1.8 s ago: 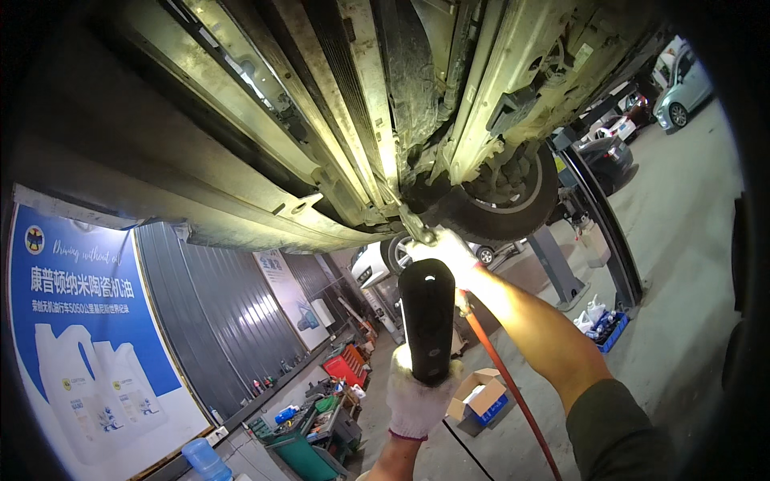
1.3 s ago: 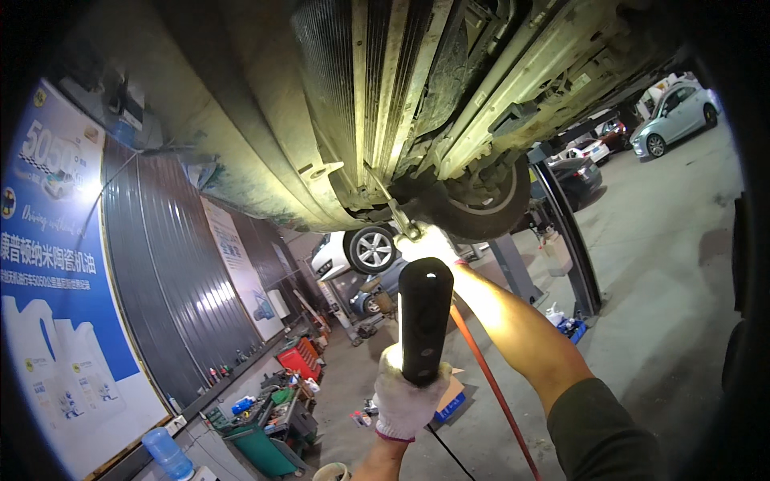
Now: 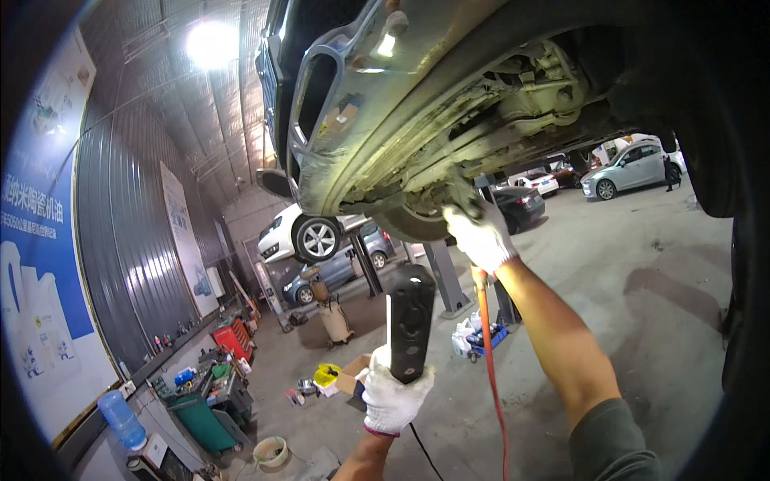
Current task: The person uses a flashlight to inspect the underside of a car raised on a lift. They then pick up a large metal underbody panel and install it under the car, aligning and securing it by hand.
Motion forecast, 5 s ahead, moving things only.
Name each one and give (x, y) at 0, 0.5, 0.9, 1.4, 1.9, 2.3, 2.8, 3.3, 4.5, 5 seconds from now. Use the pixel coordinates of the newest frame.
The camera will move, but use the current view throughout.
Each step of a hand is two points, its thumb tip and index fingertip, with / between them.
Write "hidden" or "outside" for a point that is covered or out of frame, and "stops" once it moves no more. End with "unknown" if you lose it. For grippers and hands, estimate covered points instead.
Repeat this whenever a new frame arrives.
black handheld LED work light: (408, 329) (442, 417) (476, 437) outside outside hidden hidden hidden hidden hidden
air blow gun with red hose: (462, 196) (542, 247) (587, 368) outside hidden outside hidden hidden hidden hidden
left hand: (430, 367)/(410, 355) (460, 456)/(440, 435) (494, 480)/(479, 452) outside unknown
right hand: (446, 212)/(443, 219) (532, 259)/(528, 263) (575, 387)/(573, 373) outside unknown

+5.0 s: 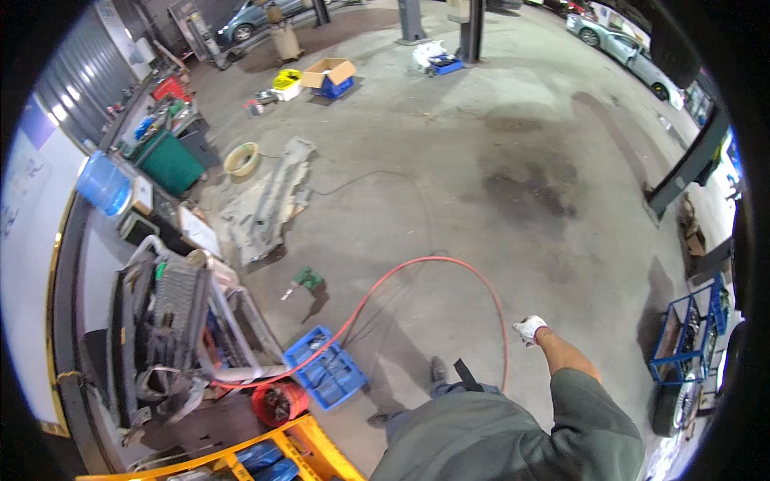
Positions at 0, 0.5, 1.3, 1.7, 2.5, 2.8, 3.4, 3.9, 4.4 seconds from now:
long dusty underbody panel: (277, 198) (277, 198) (277, 198) (277, 198) (286, 200) (279, 185) (288, 149) (312, 127) (308, 154)
left hand: (129, 476)/outside (178, 437)/(180, 448) (308, 219)/(306, 224) (303, 218)/(302, 227) (358, 227)/(363, 238) (338, 204)/(342, 213) (324, 139)/(329, 145) (336, 136)/(342, 141) (323, 154)/(322, 153)
right hand: (513, 327)/(518, 331) (478, 304)/(483, 313) (486, 237)/(488, 247) (398, 147)/(408, 150) (303, 187)/(301, 189) (292, 171)/(292, 175) (289, 146)/(289, 145) (320, 116)/(323, 112) (302, 128)/(307, 127)

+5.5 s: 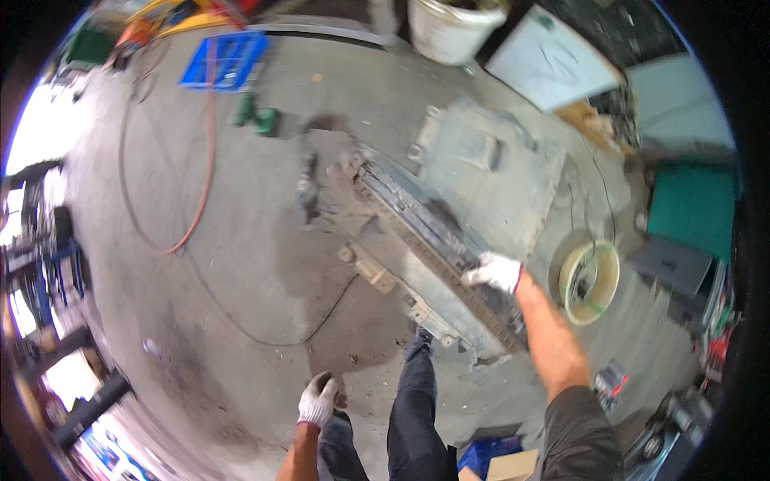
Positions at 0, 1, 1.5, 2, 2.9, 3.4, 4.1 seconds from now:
left hand: (334, 379)/(331, 374) (87, 465)/(95, 455) unknown
right hand: (462, 281)/(470, 277) (95, 436)/(81, 415) unknown

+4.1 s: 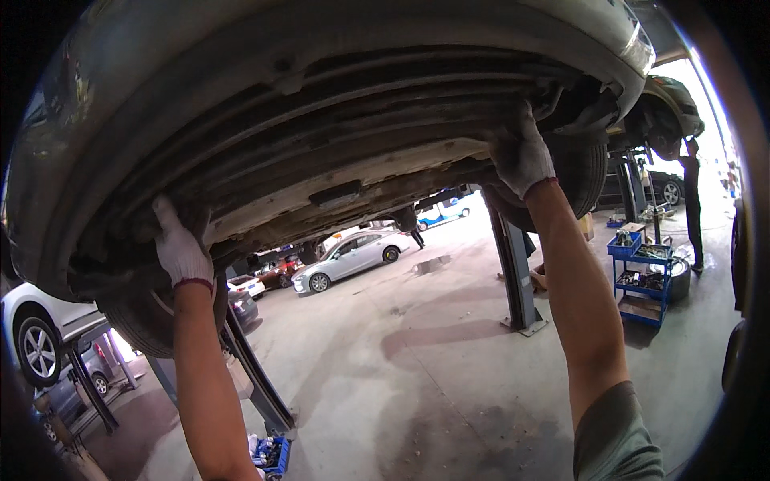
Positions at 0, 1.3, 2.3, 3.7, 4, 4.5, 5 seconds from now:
long dusty underbody panel: (337, 135) (373, 112) (364, 114) (365, 124) (366, 125) (370, 116) (376, 111)
left hand: (159, 197)/(169, 204) (148, 201)/(156, 205) (142, 197)/(149, 191) (169, 205)/(179, 205) (166, 204)/(172, 216) (166, 193)/(167, 213) (172, 188)/(168, 199)
right hand: (526, 107)/(502, 108) (508, 91)/(483, 104) (511, 91)/(482, 96) (505, 106)/(487, 110) (503, 103)/(486, 110) (501, 101)/(481, 113) (500, 97)/(485, 107)

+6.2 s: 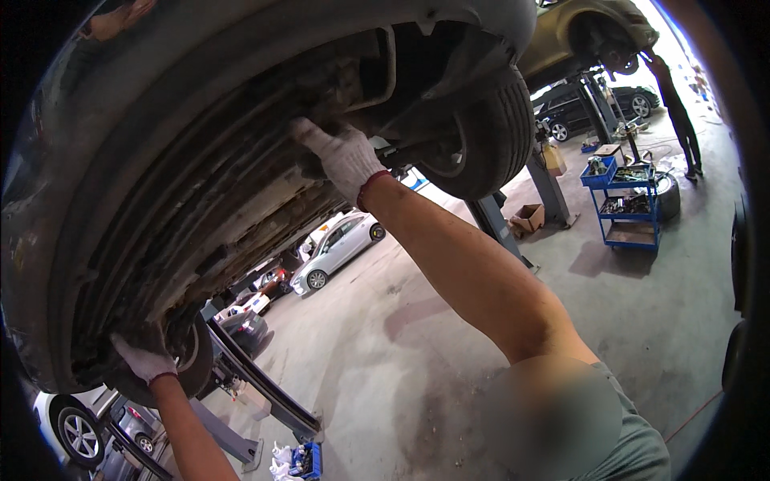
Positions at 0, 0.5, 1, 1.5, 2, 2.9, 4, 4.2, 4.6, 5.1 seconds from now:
long dusty underbody panel: (192, 210) (188, 196) (187, 192) (186, 208) (189, 204) (202, 210) (221, 207) (212, 213) (190, 230) (186, 231)
left hand: (111, 334)/(123, 315) (102, 315)/(113, 301) (95, 314)/(111, 303) (100, 312)/(113, 299) (97, 307)/(110, 297) (133, 326)/(135, 307) (156, 331)/(157, 318) (148, 332)/(149, 318) (124, 321)/(127, 304) (132, 321)/(135, 308)
right hand: (298, 124)/(309, 127) (292, 111)/(307, 121) (303, 109)/(320, 111) (296, 112)/(318, 109) (297, 107)/(328, 119) (308, 124)/(303, 128) (318, 144)/(306, 147) (316, 141)/(305, 143) (314, 115)/(300, 117) (306, 125)/(295, 126)

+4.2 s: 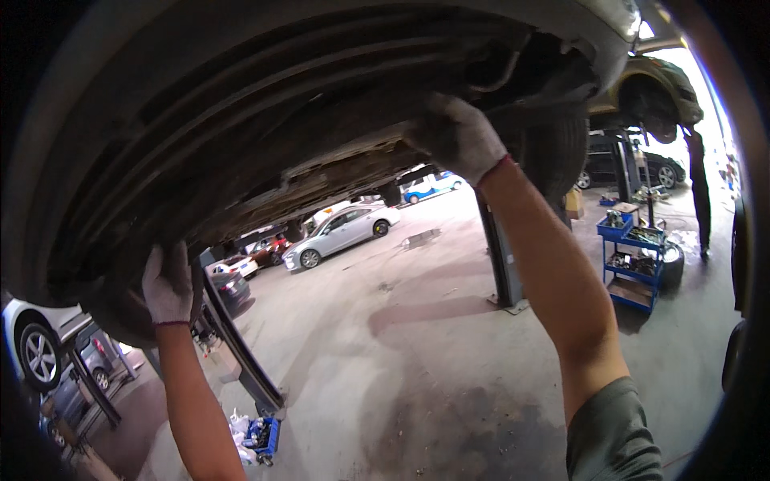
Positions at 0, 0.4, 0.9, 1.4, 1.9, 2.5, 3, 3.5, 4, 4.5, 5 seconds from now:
long dusty underbody panel: (295, 130) (270, 135) (264, 135) (357, 266) (294, 311) (341, 184) (344, 117) (328, 106) (317, 108) (280, 109) (257, 110)
left hand: (158, 250)/(163, 234) (136, 226)/(144, 209) (144, 231)/(151, 216) (350, 335)/(287, 284) (301, 323)/(301, 290) (245, 236)/(270, 216) (172, 197)/(185, 174) (155, 181)/(176, 160) (159, 160)/(173, 156) (159, 154)/(170, 149) (165, 171)/(176, 153)
right hand: (438, 98)/(419, 98) (452, 73)/(427, 72) (451, 77)/(425, 76) (482, 210)/(456, 214) (407, 358)/(413, 324) (420, 166)/(406, 155) (474, 99)/(493, 62) (479, 95)/(499, 67) (474, 66)/(498, 37) (403, 80)/(407, 88) (329, 96)/(320, 107)

